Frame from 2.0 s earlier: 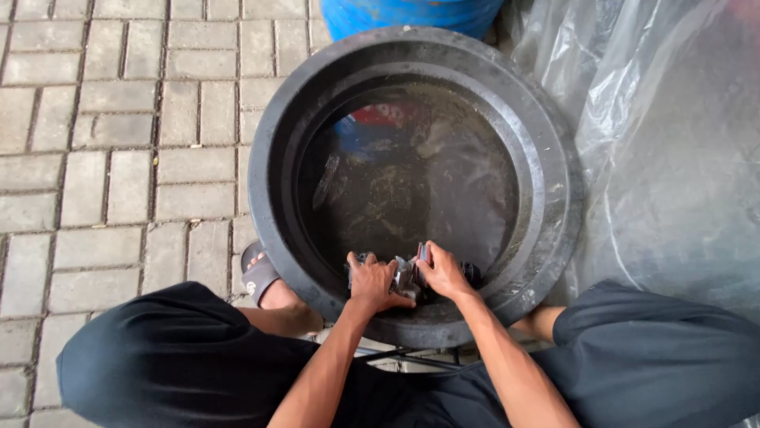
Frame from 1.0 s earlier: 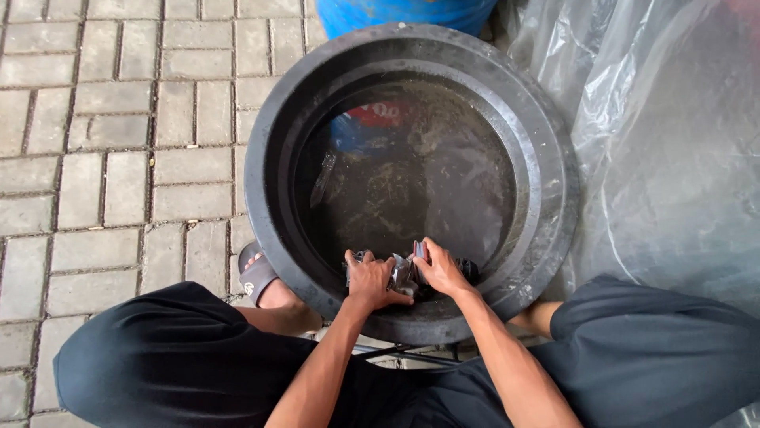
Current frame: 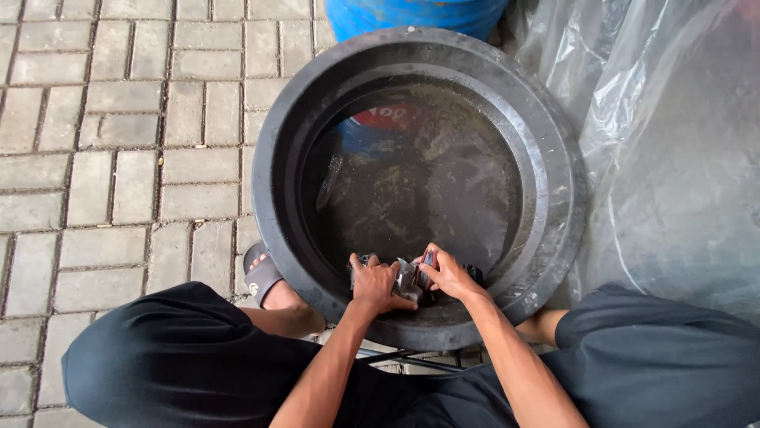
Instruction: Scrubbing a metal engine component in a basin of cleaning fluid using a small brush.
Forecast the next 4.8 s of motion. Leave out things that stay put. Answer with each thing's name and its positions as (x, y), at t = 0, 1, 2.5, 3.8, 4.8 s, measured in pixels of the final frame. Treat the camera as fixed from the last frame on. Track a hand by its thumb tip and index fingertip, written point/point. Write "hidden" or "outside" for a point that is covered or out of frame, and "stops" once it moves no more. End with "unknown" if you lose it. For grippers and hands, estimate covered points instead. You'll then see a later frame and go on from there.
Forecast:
small purple-grey brush: (429, 258) (425, 259) (420, 263) (421, 267) (466, 221)
right hand: (421, 265)/(422, 259) (419, 270)/(426, 264) (420, 272)/(424, 270) (418, 275)/(421, 269) (468, 213)/(466, 215)

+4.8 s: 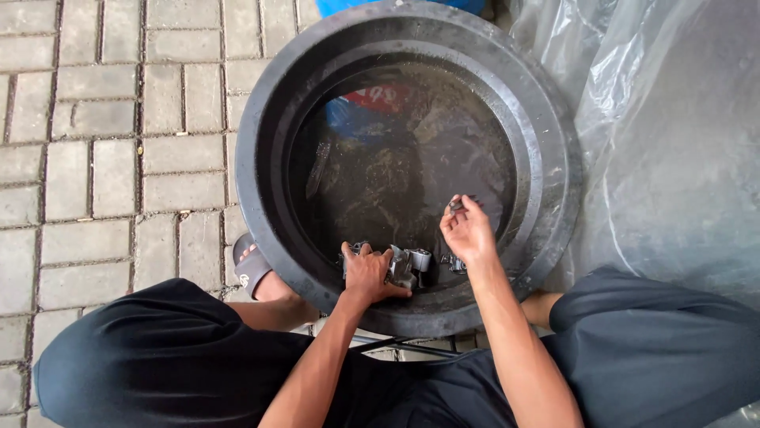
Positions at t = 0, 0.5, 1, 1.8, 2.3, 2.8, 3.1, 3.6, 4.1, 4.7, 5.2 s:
small purple-grey brush: (460, 206) (428, 253) (418, 243) (418, 246) (423, 237) (455, 225) (466, 220) (463, 220) (445, 227) (435, 243) (432, 249)
left hand: (411, 295)/(387, 263) (412, 294)/(388, 263) (412, 294)/(388, 263) (412, 293)/(388, 262) (412, 293)/(389, 259) (413, 294)/(388, 263) (412, 293)/(389, 261) (410, 294)/(386, 264) (408, 293)/(385, 260) (373, 308)/(382, 263) (395, 318)/(388, 252)
right hand: (462, 197)/(460, 199) (418, 256)/(423, 250) (413, 247)/(426, 250) (415, 258)/(424, 243) (418, 243)/(428, 240) (447, 227)/(456, 231) (458, 214)/(460, 220) (454, 214)/(455, 219) (437, 222)/(442, 221) (427, 250)/(431, 240) (429, 257)/(434, 253)

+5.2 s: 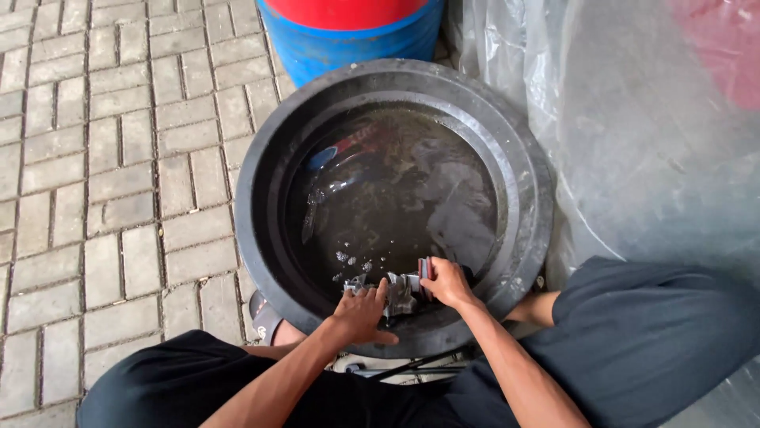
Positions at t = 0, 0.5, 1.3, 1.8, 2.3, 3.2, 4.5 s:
small purple-grey brush: (425, 271) (413, 268) (412, 270) (415, 269) (409, 272) (420, 259) (430, 257)
right hand: (424, 279)/(429, 274) (411, 279)/(419, 274) (409, 279)/(415, 275) (408, 279)/(415, 262) (407, 280)/(417, 278) (413, 266)/(423, 255) (427, 253)/(433, 258)

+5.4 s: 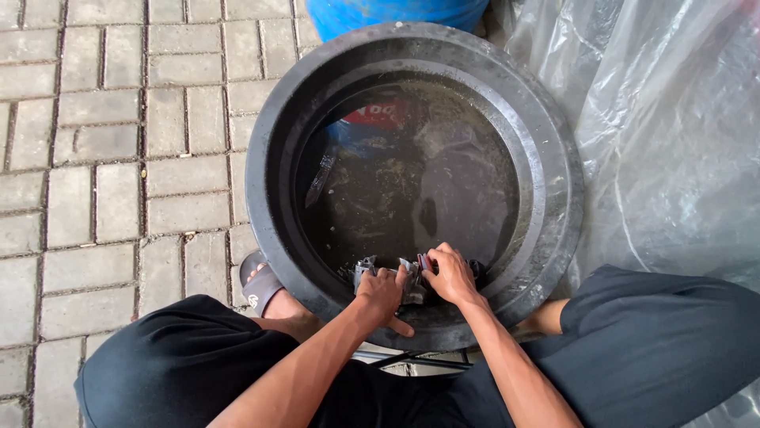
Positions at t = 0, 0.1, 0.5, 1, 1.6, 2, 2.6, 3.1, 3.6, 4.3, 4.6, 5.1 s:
left hand: (404, 335)/(403, 266) (405, 334)/(403, 265) (406, 336)/(401, 266) (407, 337)/(402, 267) (407, 336)/(403, 268) (402, 332)/(404, 266) (398, 321)/(404, 266) (400, 332)/(403, 267) (394, 323)/(404, 266) (400, 325)/(403, 266) (395, 319)/(403, 265) (400, 324)/(401, 267)

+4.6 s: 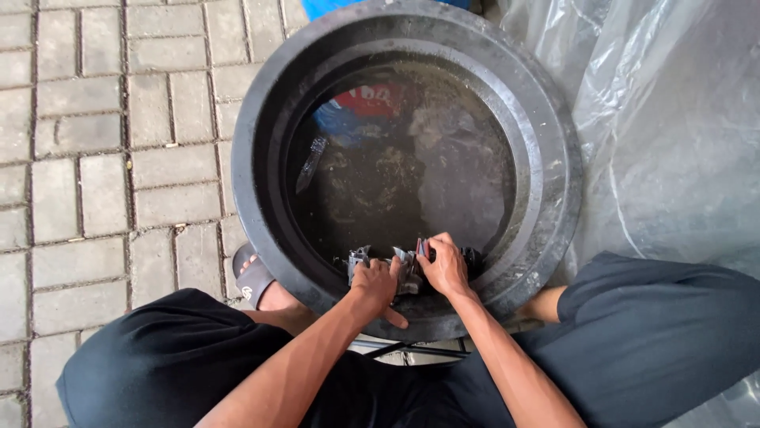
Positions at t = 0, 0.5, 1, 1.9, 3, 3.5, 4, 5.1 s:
small purple-grey brush: (423, 248) (421, 249) (423, 240) (439, 241) (423, 249) (428, 254) (426, 244) (422, 248)
left hand: (390, 309)/(397, 255) (395, 314)/(396, 257) (394, 319)/(396, 254) (397, 320)/(396, 257) (388, 306)/(397, 255) (386, 296)/(398, 255) (390, 309)/(394, 255) (391, 289)/(397, 254)
right hand: (418, 257)/(430, 260) (419, 258)/(430, 259) (420, 247)/(433, 251) (433, 245)/(443, 229) (423, 261)/(426, 257) (423, 268)/(431, 267) (420, 254)/(432, 252) (416, 255)/(424, 252)

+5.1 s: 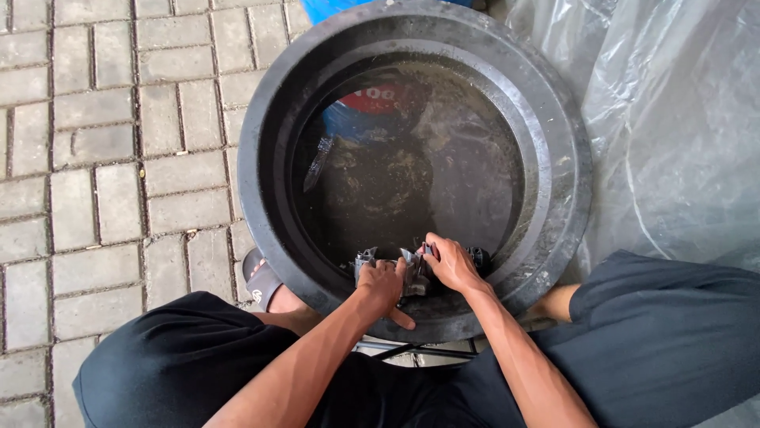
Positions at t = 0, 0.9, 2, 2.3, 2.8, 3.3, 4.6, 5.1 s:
left hand: (399, 291)/(404, 256) (400, 300)/(403, 258) (398, 316)/(403, 258) (399, 324)/(401, 259) (396, 319)/(401, 259) (398, 318)/(401, 257) (403, 325)/(401, 258) (398, 306)/(402, 256)

